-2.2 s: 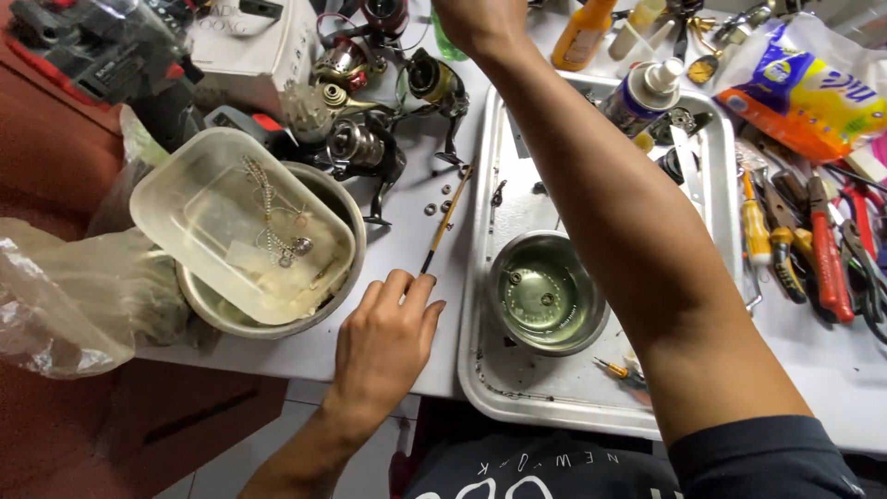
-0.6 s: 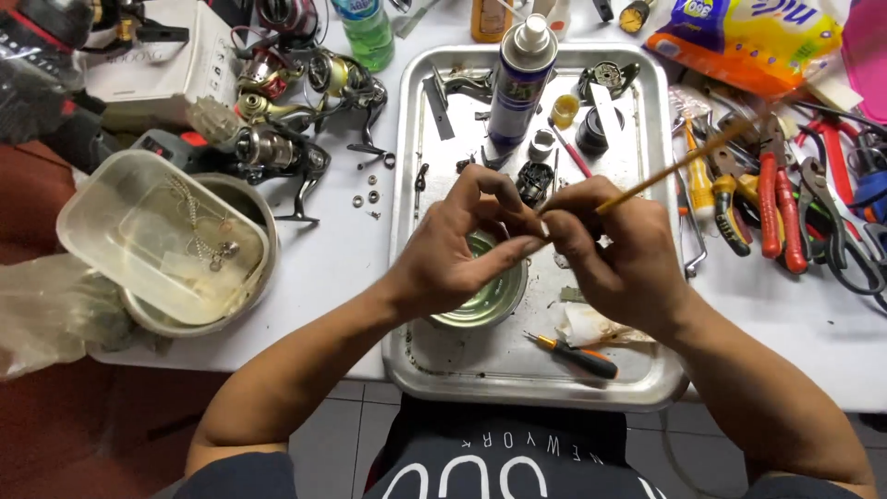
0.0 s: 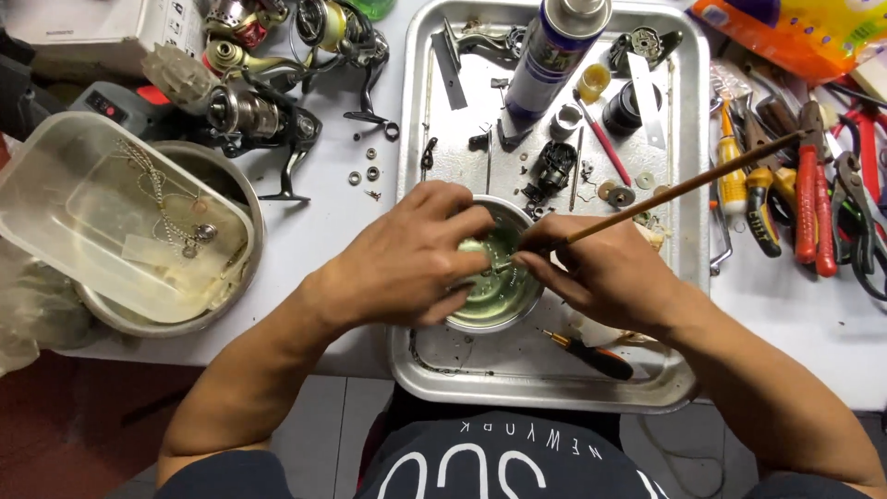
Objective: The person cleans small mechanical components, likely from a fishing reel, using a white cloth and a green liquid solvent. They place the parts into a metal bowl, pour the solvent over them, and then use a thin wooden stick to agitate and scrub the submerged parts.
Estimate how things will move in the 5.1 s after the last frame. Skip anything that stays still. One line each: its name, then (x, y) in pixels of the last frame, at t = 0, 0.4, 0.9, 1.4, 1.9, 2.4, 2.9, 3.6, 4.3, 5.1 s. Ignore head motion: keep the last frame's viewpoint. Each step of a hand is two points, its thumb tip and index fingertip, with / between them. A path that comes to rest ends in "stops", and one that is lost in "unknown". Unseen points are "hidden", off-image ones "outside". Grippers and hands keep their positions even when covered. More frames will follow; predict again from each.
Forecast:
thin wooden-handled brush: (654, 201) (677, 213) (663, 227) (635, 227) (629, 206) (633, 205) (637, 216) (659, 192) (668, 209) (659, 198)
left hand: (469, 289)/(478, 265) (462, 357)/(477, 306) (474, 358)/(478, 297) (474, 351)/(478, 299) (476, 350)/(478, 300) (479, 348)/(480, 300) (480, 347)/(481, 300) (480, 344)/(483, 296) (490, 338)/(506, 279) (486, 346)/(494, 285)
right hand: (518, 255)/(516, 245) (521, 251)/(516, 247) (515, 256)/(514, 249) (501, 259)/(507, 264) (500, 256)/(511, 263) (499, 255)/(506, 260) (502, 252)/(508, 262) (513, 247)/(520, 255) (521, 241)/(530, 242) (519, 250)/(527, 255)

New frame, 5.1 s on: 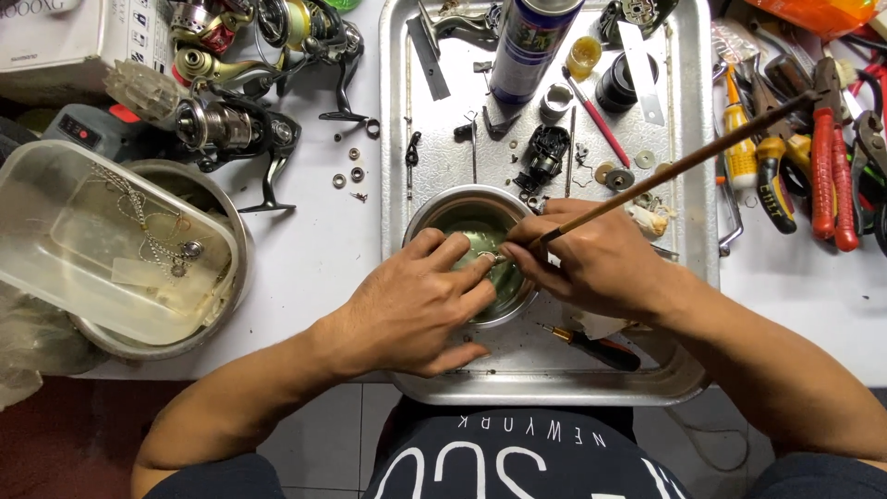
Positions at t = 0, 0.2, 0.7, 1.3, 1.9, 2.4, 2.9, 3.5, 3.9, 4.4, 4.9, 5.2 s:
thin wooden-handled brush: (654, 180) (642, 185) (634, 181) (638, 178) (611, 180) (626, 155) (644, 166) (635, 162) (641, 155) (623, 171) (620, 195) (657, 183)

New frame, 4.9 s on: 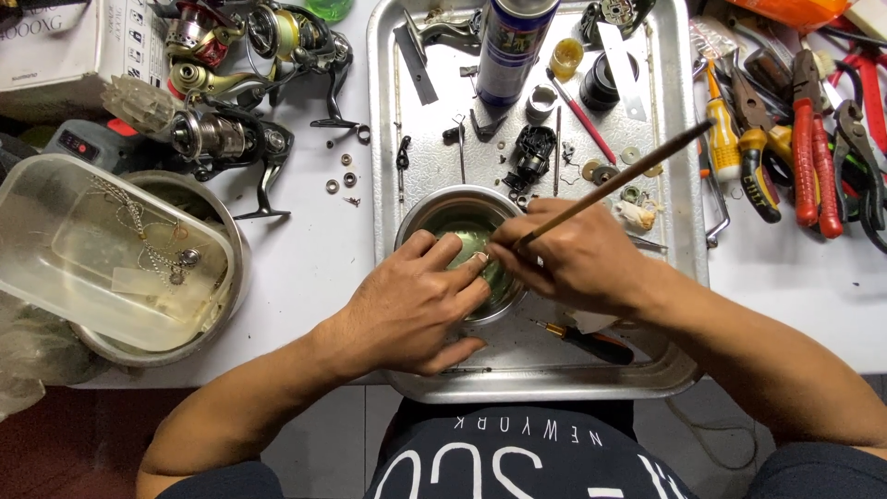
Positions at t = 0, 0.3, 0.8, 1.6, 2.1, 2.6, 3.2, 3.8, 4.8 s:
thin wooden-handled brush: (604, 190) (639, 176) (607, 172) (612, 213) (625, 227) (628, 222) (602, 178) (606, 165) (610, 187)
left hand: (477, 341)/(478, 284) (477, 341)/(478, 284) (476, 340)/(479, 283) (479, 336)/(490, 283) (477, 338)/(488, 293) (481, 335)/(461, 287) (490, 352)/(469, 286) stops

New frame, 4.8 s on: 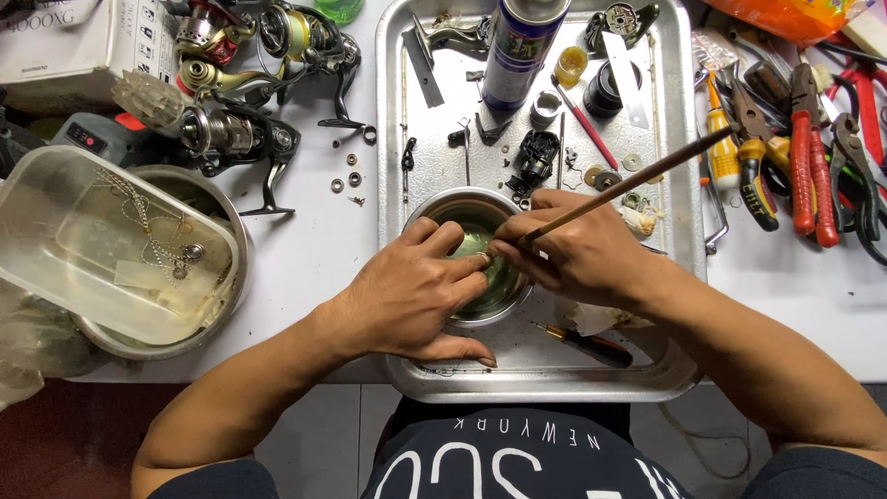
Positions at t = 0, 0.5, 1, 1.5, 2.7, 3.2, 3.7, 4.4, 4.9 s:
thin wooden-handled brush: (613, 193) (596, 203) (600, 202) (610, 189) (605, 198) (627, 234) (621, 229) (619, 187) (620, 213)

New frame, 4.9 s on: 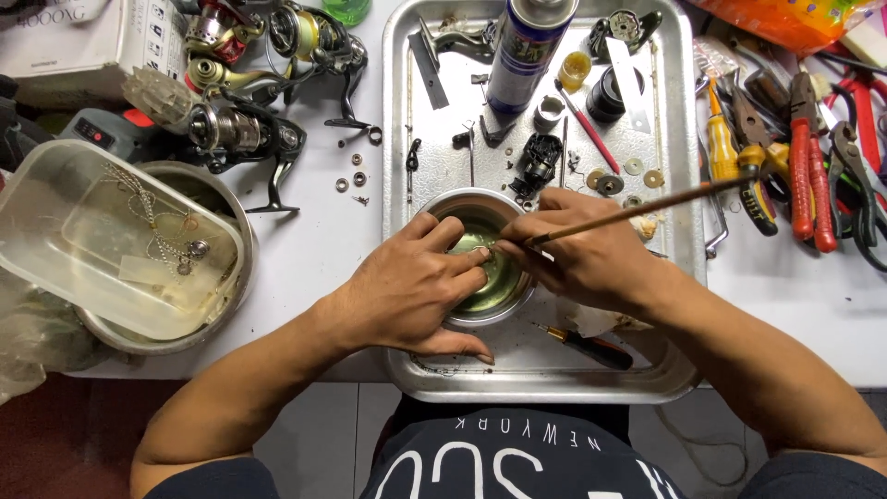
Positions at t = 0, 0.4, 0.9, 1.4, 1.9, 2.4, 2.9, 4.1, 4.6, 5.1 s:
thin wooden-handled brush: (622, 213) (617, 210) (624, 225) (616, 198) (611, 201) (627, 216) (615, 201) (632, 191) (623, 203) (610, 213)

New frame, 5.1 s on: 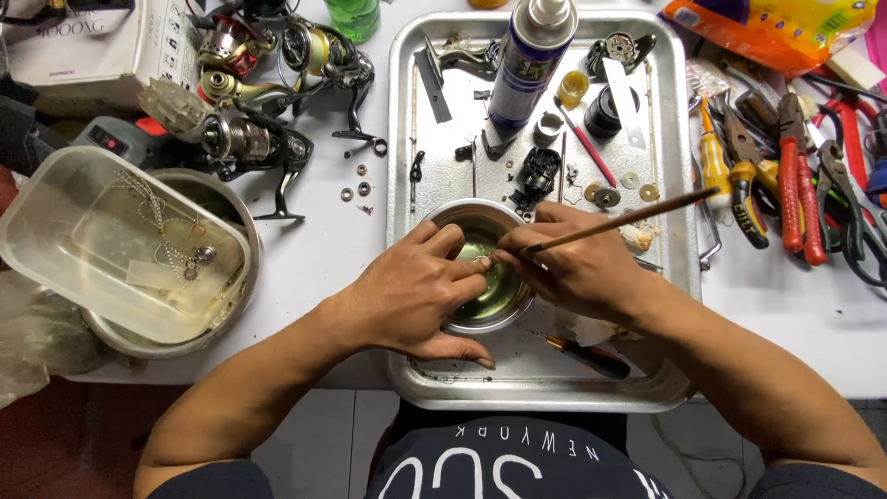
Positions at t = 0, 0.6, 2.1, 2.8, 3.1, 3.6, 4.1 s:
thin wooden-handled brush: (607, 226) (611, 247) (601, 221) (602, 215) (599, 222) (603, 210) (642, 209)

